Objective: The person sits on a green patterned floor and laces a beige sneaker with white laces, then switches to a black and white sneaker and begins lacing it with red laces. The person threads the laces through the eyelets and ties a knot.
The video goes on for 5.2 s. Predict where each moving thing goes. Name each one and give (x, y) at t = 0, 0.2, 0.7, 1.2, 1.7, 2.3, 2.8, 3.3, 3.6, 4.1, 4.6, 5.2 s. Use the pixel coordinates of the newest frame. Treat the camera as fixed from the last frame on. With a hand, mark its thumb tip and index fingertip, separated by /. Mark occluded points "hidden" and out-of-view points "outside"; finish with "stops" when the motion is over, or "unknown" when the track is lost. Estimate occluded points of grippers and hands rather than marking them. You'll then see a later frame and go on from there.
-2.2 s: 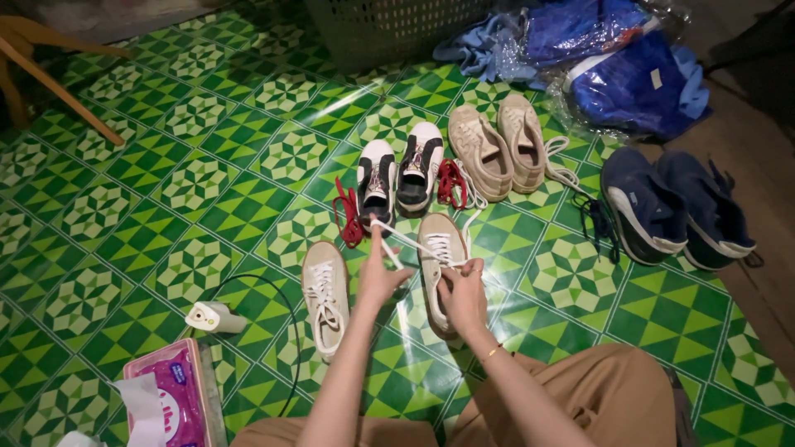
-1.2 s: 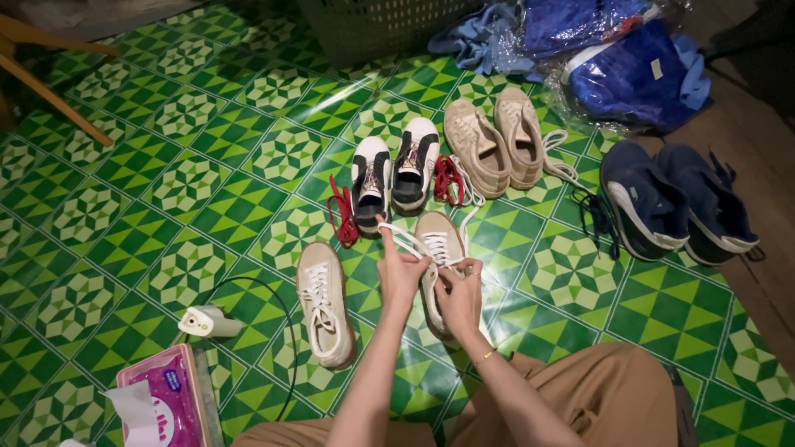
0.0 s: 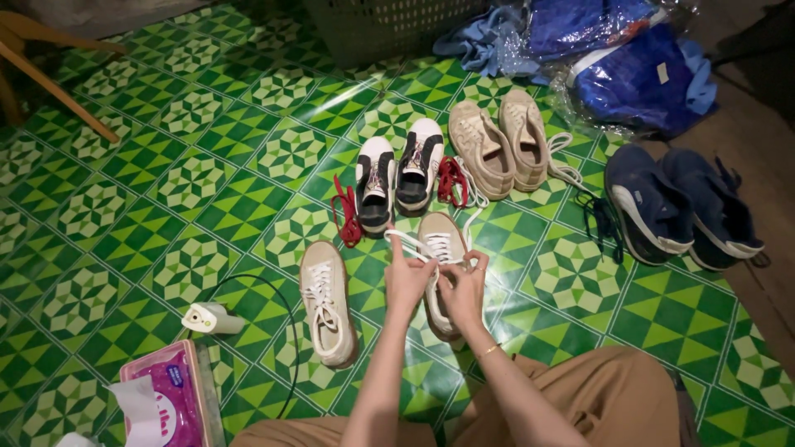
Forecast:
beige sneaker with gum sole: (441, 267) (441, 267) (441, 268) (442, 270) (440, 271) (444, 276) (443, 275) (454, 276) (453, 277) (456, 272) (456, 270) (458, 247)
white shoelace: (426, 251) (424, 251) (426, 254) (429, 255) (428, 256) (437, 261) (447, 261) (462, 261) (464, 264) (468, 260) (456, 259) (460, 255)
left hand: (436, 264)/(384, 226) (418, 256)/(374, 222) (439, 275)/(372, 237) (439, 278)/(386, 245) (439, 274)/(391, 245) (439, 272)/(391, 244) (430, 270)/(408, 258) (443, 271)/(430, 266) (438, 270)/(423, 261) (443, 268)/(440, 257) (448, 280)/(439, 259) (444, 293)/(445, 275)
right hand: (439, 277)/(442, 270) (444, 279)/(444, 270) (444, 279)/(443, 270) (442, 278)/(442, 271) (443, 282)/(445, 272) (467, 284)/(468, 281) (528, 261)/(531, 264) (562, 266)/(564, 266) (592, 272)/(595, 275) (610, 270)/(603, 271) (461, 278)/(476, 270) (472, 296)/(468, 270)

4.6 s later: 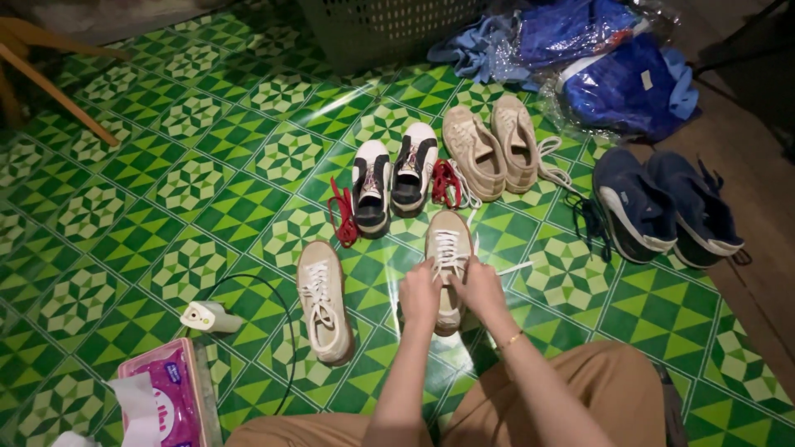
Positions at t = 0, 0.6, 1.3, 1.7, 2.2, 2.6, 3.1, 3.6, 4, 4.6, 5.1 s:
beige sneaker with gum sole: (448, 267) (449, 244) (430, 244) (427, 243) (425, 245) (428, 266) (436, 279) (441, 286) stops
white shoelace: (448, 257) (452, 252) (432, 252) (429, 252) (427, 255) (430, 261) (437, 263) (441, 258) (454, 264) (443, 261) (443, 263)
left hand: (441, 278)/(431, 257) (437, 289)/(438, 271) (423, 291)/(426, 270) (425, 292)/(431, 266) (422, 286)/(414, 265) (426, 287)/(415, 262) (433, 276)/(427, 265) (411, 217)/(414, 214) (480, 251)/(482, 218) (433, 271)/(434, 264) (415, 270)/(415, 270)
right hand: (454, 276)/(468, 268) (464, 292)/(460, 267) (449, 285)/(454, 270) (447, 284)/(451, 270) (447, 280)/(454, 268) (446, 283)/(453, 266) (462, 272)/(468, 273) (456, 253)/(457, 247) (435, 272)/(431, 256) (472, 266)/(472, 259) (550, 263)/(537, 249)

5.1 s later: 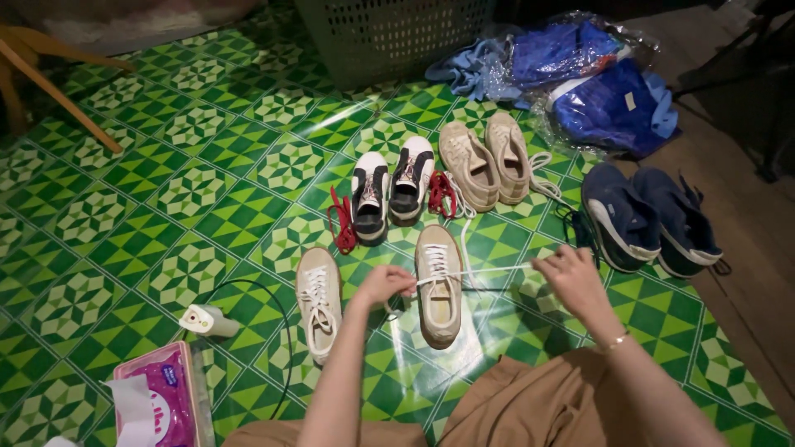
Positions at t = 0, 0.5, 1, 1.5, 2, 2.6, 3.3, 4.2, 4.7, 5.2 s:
left hand: (414, 279)/(414, 279) (394, 277)/(395, 272) (442, 252)/(449, 245) (447, 275)/(434, 257) (451, 274)/(438, 263) (450, 277)/(439, 275) (441, 270)/(436, 274) (447, 268)/(430, 258) (445, 288)/(433, 275) (443, 294)/(438, 285)
right hand: (546, 272)/(534, 258) (569, 250)/(569, 245) (457, 263)/(455, 250) (453, 290)/(461, 283) (458, 287)/(461, 281) (455, 288)/(459, 281) (463, 284)/(460, 277) (531, 267)/(529, 271) (573, 277)/(584, 274) (460, 284)/(460, 281)

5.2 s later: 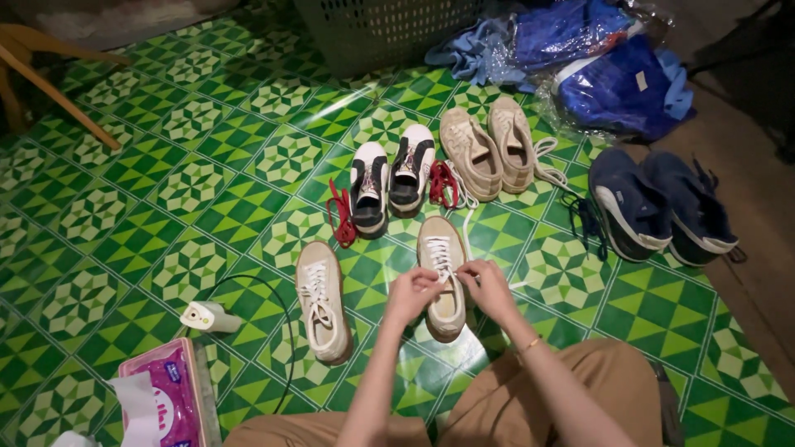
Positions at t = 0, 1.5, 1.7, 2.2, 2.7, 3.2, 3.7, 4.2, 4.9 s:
left hand: (442, 286)/(437, 276) (422, 269)/(420, 271) (425, 249)/(426, 246) (434, 257)/(429, 248) (439, 289)/(427, 278) (434, 278)/(428, 276) (436, 279)/(429, 276) (389, 256)/(384, 256) (431, 278)/(422, 273)
right hand: (459, 275)/(460, 272) (459, 261)/(452, 257) (448, 247)/(437, 237) (445, 256)/(437, 247) (453, 290)/(452, 287) (444, 284)/(445, 279) (437, 280)/(441, 274) (457, 272)/(459, 263) (455, 275)/(460, 273)

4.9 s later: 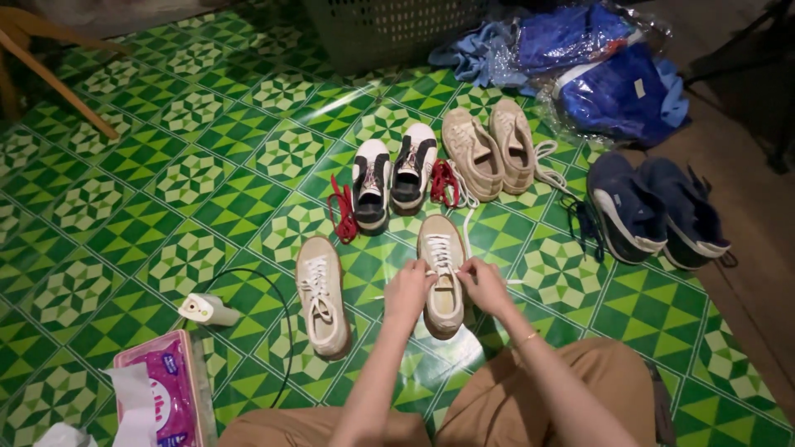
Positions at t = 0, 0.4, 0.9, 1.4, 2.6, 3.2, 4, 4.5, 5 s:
left hand: (435, 276)/(425, 271) (427, 277)/(420, 279) (423, 280)/(425, 273) (404, 284)/(414, 269) (443, 250)/(448, 243) (443, 246)/(446, 246) (429, 269)/(432, 261) (415, 277)/(418, 274) (448, 257)/(451, 250)
right hand: (458, 274)/(463, 272) (468, 278)/(471, 278) (465, 277)/(467, 276) (497, 275)/(499, 281) (467, 263)/(455, 256) (459, 259)/(459, 250) (457, 272)/(459, 268) (471, 280)/(466, 279) (463, 257)/(458, 251)

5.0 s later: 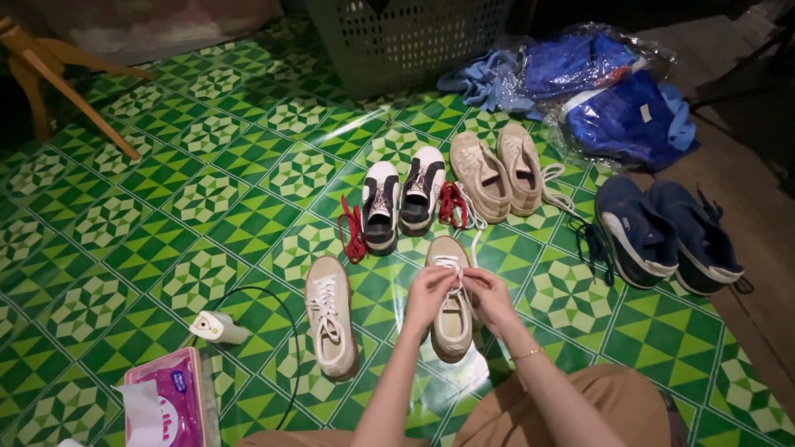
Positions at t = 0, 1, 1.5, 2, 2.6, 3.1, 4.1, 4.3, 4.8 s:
beige sneaker with gum sole: (450, 299) (450, 299) (450, 299) (450, 299) (448, 293) (350, 312) (276, 234) stops
white shoelace: (451, 281) (447, 280) (444, 280) (449, 281) (270, 219) stops
beige sneaker with gum sole: (332, 317) (332, 317) (332, 317) (332, 317) (325, 305) (302, 306) (231, 240) stops
black and white sneaker: (381, 206) (381, 206) (381, 206) (381, 206) (381, 206) (381, 206) (363, 199) (357, 207) (373, 262)
red shoelace: (354, 233) (354, 233) (354, 233) (354, 233) (354, 233) (354, 233) (354, 233) (336, 226) (327, 263)
left hand: (451, 277)/(455, 271) (438, 274)/(442, 268) (431, 280)/(434, 273) (420, 279)/(415, 275) (376, 354)/(345, 321) (331, 347)/(310, 337) (322, 275)/(322, 260) (339, 268)/(333, 251) (327, 290)/(328, 285)
right hand: (466, 278)/(462, 271) (453, 291)/(453, 284) (464, 292)/(462, 288) (483, 294)/(480, 292) (458, 321)/(466, 304) (376, 335)/(380, 318) (348, 244)/(352, 218) (366, 254)/(356, 230) (376, 315)/(369, 299)

